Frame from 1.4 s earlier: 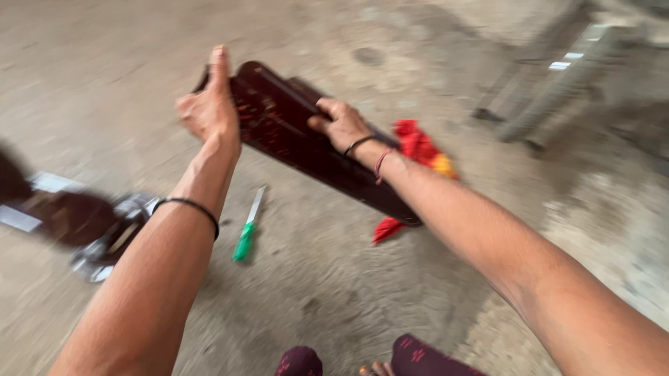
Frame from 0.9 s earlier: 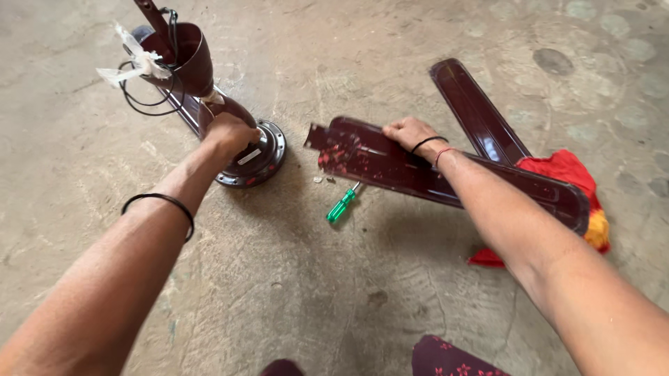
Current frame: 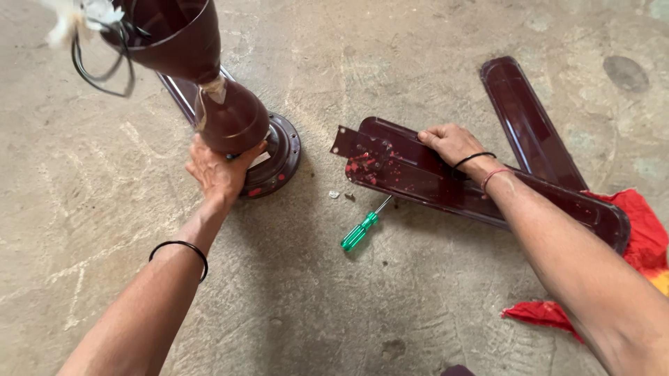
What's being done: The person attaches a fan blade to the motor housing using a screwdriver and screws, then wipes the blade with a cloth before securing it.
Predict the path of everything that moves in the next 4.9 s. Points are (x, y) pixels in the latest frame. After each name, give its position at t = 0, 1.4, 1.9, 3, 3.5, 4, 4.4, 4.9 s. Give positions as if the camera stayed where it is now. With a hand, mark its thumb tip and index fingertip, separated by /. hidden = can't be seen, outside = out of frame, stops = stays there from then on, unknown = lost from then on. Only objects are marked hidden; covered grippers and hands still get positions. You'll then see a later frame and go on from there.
maroon fan blade with red specks: (476, 188) (477, 176) (475, 171) (467, 171) (457, 190) (456, 196) (457, 199) (458, 205)
ceiling fan motor housing with downrod: (226, 110) (256, 147) (240, 152) (252, 147) (249, 156) (244, 172) (247, 165) (256, 158)
left hand: (263, 148)/(221, 125) (297, 181)/(243, 166) (330, 183)/(333, 179) (310, 185)/(311, 185) (308, 195)/(310, 176) (310, 202)/(314, 182) (311, 203)/(318, 183) (316, 201)/(318, 190)
right hand: (420, 135)/(424, 142) (416, 129)/(419, 134) (421, 125)/(424, 135) (390, 142)/(398, 150) (389, 157)/(399, 166) (392, 161)/(402, 170) (370, 157)/(369, 152) (340, 165)/(326, 168)

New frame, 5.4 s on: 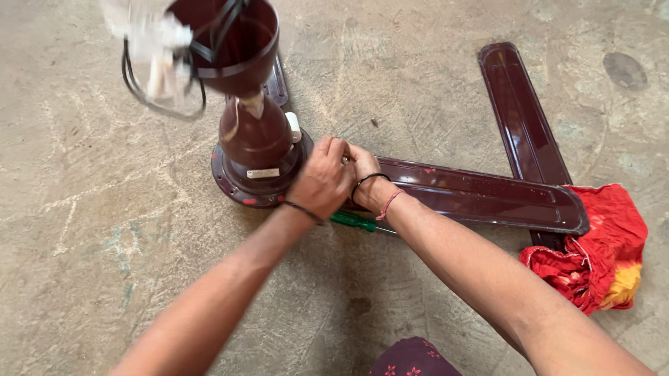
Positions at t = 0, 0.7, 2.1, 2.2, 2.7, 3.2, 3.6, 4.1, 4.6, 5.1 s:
ceiling fan motor housing with downrod: (252, 121) (236, 146) (228, 137) (228, 137) (234, 139) (231, 135) (230, 136) (230, 136) (245, 133) (244, 132)
small metal screw: hidden hidden (365, 131) (365, 131) (365, 131) (365, 131) (365, 131) (365, 131) (365, 131) (338, 144)
left hand: (347, 169)/(345, 154) (316, 179)/(307, 156) (306, 190)/(297, 143) (304, 192)/(298, 145) (306, 192)/(304, 148) (315, 187)/(305, 148) (313, 185)/(312, 162) (315, 184)/(312, 166) (317, 190)/(315, 171) (316, 189)/(314, 170)
right hand: (343, 140)/(330, 145) (333, 152)/(328, 145) (373, 212)/(349, 152) (373, 211)/(349, 152) (371, 213)/(347, 152) (369, 212)/(345, 153) (369, 213)/(345, 152) (370, 213)/(345, 152) (367, 157)/(365, 145) (353, 129)/(349, 129)

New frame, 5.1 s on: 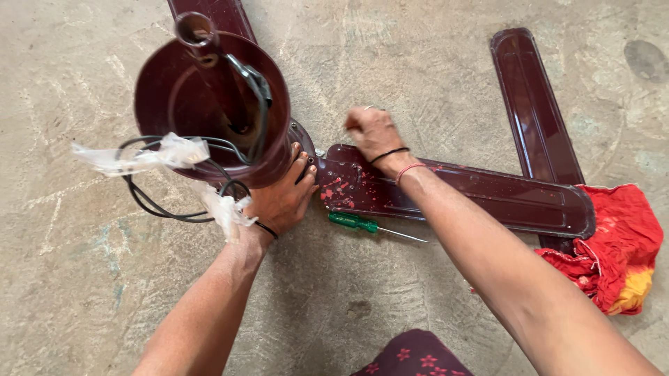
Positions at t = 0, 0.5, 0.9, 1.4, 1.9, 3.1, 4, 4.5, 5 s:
ceiling fan motor housing with downrod: (238, 131) (245, 129) (241, 126) (240, 124) (241, 120) (239, 117) (246, 121) stops
green-handled screwdriver: (375, 228) (375, 228) (375, 228) (375, 228) (375, 228) (375, 228) (330, 218) (339, 117) (322, 132)
small metal screw: (336, 142) (308, 156) (306, 155) hidden hidden hidden (309, 154) stops
right hand: (352, 126)/(348, 126) (320, 156)/(315, 153) (315, 153)/(310, 150) (314, 149)/(307, 147) (309, 152)/(306, 143) (307, 152)/(305, 148) (353, 215)/(330, 199) (347, 99)/(359, 69) (329, 131)/(332, 97)

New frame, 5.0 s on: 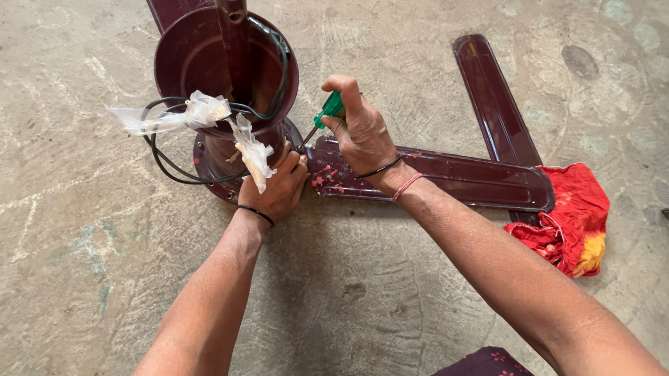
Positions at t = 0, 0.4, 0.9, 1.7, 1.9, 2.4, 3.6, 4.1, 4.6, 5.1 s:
green-handled screwdriver: (322, 118) (302, 121) (303, 124) (311, 132) (311, 132) (320, 137) (304, 125) (304, 130) (309, 134) (304, 124)
right hand: (324, 120)/(330, 86) (303, 109)/(287, 88) (292, 105)/(317, 97) (310, 119)/(298, 95) (305, 118)/(326, 101) (306, 126)/(324, 117) (305, 116)/(286, 103) (304, 118)/(283, 105) (294, 129)/(275, 106) (294, 118)/(296, 88)

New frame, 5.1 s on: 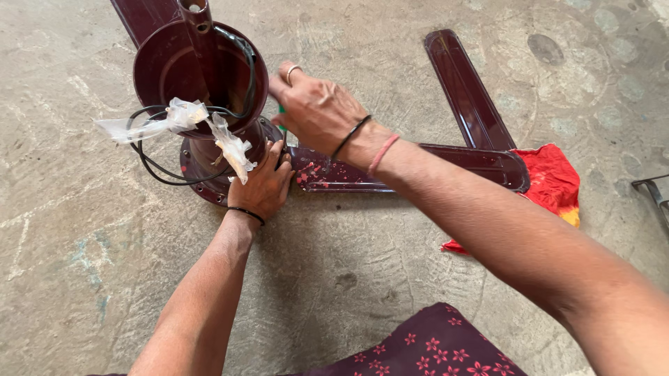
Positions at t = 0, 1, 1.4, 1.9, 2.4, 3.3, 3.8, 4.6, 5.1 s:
green-handled screwdriver: (283, 121) (285, 129) (281, 128) (285, 127) (279, 126) (280, 128) (281, 127) (305, 97) (296, 102)
right hand: (274, 117)/(274, 87) (271, 113)/(279, 99) (269, 117)/(283, 93) (276, 115)/(295, 99) (268, 115)/(291, 96) (275, 115)/(277, 107) (290, 115)/(271, 111) (289, 76)/(298, 43) (312, 104)/(289, 90)

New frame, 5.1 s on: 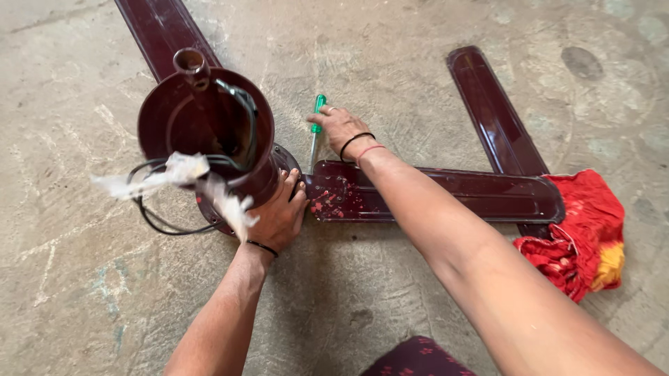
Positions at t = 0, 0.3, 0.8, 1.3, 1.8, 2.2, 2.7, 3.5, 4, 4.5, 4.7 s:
green-handled screwdriver: (316, 129) (319, 131) (344, 142) (333, 154) (332, 156) (321, 155) (313, 154) (293, 157) (303, 164) (297, 158) (300, 155)
right hand: (332, 131)/(309, 119) (324, 119)/(317, 117) (356, 144)/(352, 137) (345, 157)/(339, 147) (343, 161)/(340, 150) (337, 140)/(337, 143) (323, 138)/(319, 138) (280, 150)/(303, 134) (308, 158)/(299, 164) (298, 152)/(289, 136) (293, 145)/(297, 137)

